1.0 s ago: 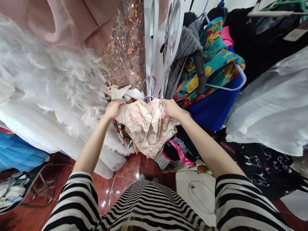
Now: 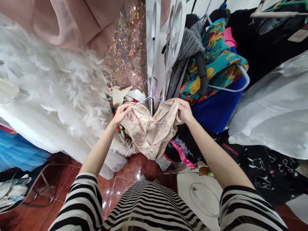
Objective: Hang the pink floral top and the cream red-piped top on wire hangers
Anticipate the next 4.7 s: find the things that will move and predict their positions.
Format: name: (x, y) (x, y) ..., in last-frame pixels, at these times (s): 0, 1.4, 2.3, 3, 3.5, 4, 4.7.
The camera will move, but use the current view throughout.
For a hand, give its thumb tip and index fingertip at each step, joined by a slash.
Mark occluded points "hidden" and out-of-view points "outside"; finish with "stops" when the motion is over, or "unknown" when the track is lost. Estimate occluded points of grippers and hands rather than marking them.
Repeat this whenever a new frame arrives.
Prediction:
pink floral top: (152, 130) (150, 130) (150, 126) (148, 123) (148, 122) (149, 125) (151, 124)
left hand: (132, 106)/(134, 107) (138, 106)/(142, 105) (139, 97)/(139, 97) (141, 96)/(141, 96) (146, 133)/(149, 130) (151, 137)/(149, 134) (151, 138)/(150, 142)
right hand: (173, 99)/(167, 106) (158, 104)/(157, 102) (151, 98)/(152, 99) (145, 100)/(148, 103) (141, 98)/(145, 100) (142, 101)/(146, 103) (156, 124)/(150, 123)

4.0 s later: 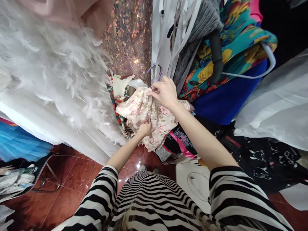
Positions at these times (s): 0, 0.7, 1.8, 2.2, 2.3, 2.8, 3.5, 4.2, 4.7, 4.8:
pink floral top: (151, 117) (153, 117) (153, 115) (152, 114) (152, 114) (150, 113) (152, 115) (155, 121) (159, 130) (160, 129)
left hand: (152, 129)/(150, 127) (153, 130)/(151, 134) (152, 147)/(154, 143) (153, 152)/(154, 151) (153, 152)/(152, 149) (151, 150)/(148, 149) (154, 148)/(151, 154) (166, 163)/(161, 167) (167, 170)/(161, 179) (171, 173)/(164, 182)
right hand: (144, 91)/(149, 93) (159, 116)/(152, 115) (150, 135)/(156, 139) (146, 136)/(153, 141) (146, 137)/(153, 140) (142, 138)/(150, 139) (156, 145)/(155, 142) (163, 163)/(160, 165) (161, 176)/(161, 170) (160, 177)/(161, 172)

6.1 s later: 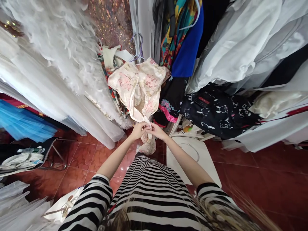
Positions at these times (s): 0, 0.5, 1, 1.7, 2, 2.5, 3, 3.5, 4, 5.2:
left hand: (149, 127)/(150, 129) (150, 127)/(148, 129) (145, 123)/(144, 126) (148, 127)/(146, 129) (148, 124)/(146, 127) (145, 114)/(144, 117) (144, 118)/(142, 120) (142, 115)/(141, 117) (141, 106)/(141, 108) (138, 96)/(137, 98)
right hand: (143, 130)/(144, 129) (145, 134)/(146, 131) (148, 141)/(147, 135) (146, 132)/(148, 133) (147, 133)/(150, 133) (150, 140)/(154, 140) (143, 123)/(143, 121) (142, 122)/(142, 121) (143, 121)/(143, 121) (139, 112)/(141, 110)

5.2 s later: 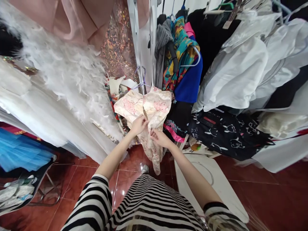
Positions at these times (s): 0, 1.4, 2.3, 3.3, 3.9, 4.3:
pink floral top: (145, 114) (148, 117) (144, 109) (139, 108) stops
left hand: (147, 121)/(147, 124) (143, 111)/(145, 112) (136, 90)/(137, 91) (138, 91)/(137, 94) (122, 98)/(125, 99) (120, 96)/(123, 98)
right hand: (150, 137)/(151, 136) (150, 135)/(154, 136) (147, 127)/(151, 128) (137, 97)/(138, 98) (159, 89)/(158, 89) (160, 91)/(161, 94)

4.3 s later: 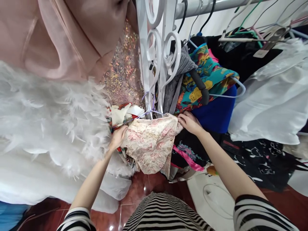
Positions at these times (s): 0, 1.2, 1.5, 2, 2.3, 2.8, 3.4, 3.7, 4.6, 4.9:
pink floral top: (151, 141) (161, 139) (161, 142) (160, 144) (160, 143) (156, 145) (155, 144) (155, 143) stops
left hand: (126, 128)/(129, 130) (125, 130)/(123, 137) (121, 129)/(121, 135) (125, 133)/(124, 137) (121, 132)/(121, 139) (122, 135)/(122, 139) (127, 131)/(125, 134) unknown
right hand: (175, 118)/(176, 122) (188, 120)/(187, 124) (189, 122)/(185, 124) (183, 120)/(182, 122) (186, 118)/(184, 121) (176, 121)/(178, 125) (169, 119)/(169, 122) (170, 115)/(172, 119) (167, 118)/(173, 122) (169, 117)/(176, 121)

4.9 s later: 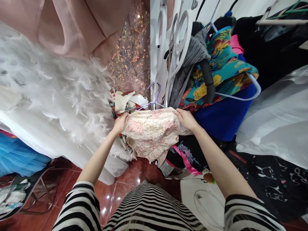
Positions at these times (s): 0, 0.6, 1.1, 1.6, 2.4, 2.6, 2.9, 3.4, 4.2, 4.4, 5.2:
left hand: (129, 116)/(130, 119) (132, 117)/(128, 119) (133, 117)/(130, 118) (132, 118)/(130, 118) (128, 118)/(125, 122) (125, 119)/(122, 123) (124, 117)/(124, 118) (124, 116)/(126, 117) (125, 119)/(125, 118) (123, 123)/(123, 117) (128, 115)/(131, 115)
right hand: (170, 111)/(176, 116) (171, 118)/(178, 119) (174, 114)/(180, 119) (178, 118)/(184, 120) (186, 122)/(187, 124) (185, 122)/(184, 126) (181, 124)/(177, 123) (182, 125)/(180, 120) (169, 112)/(168, 116) (168, 111)/(170, 117) (177, 120)/(175, 121)

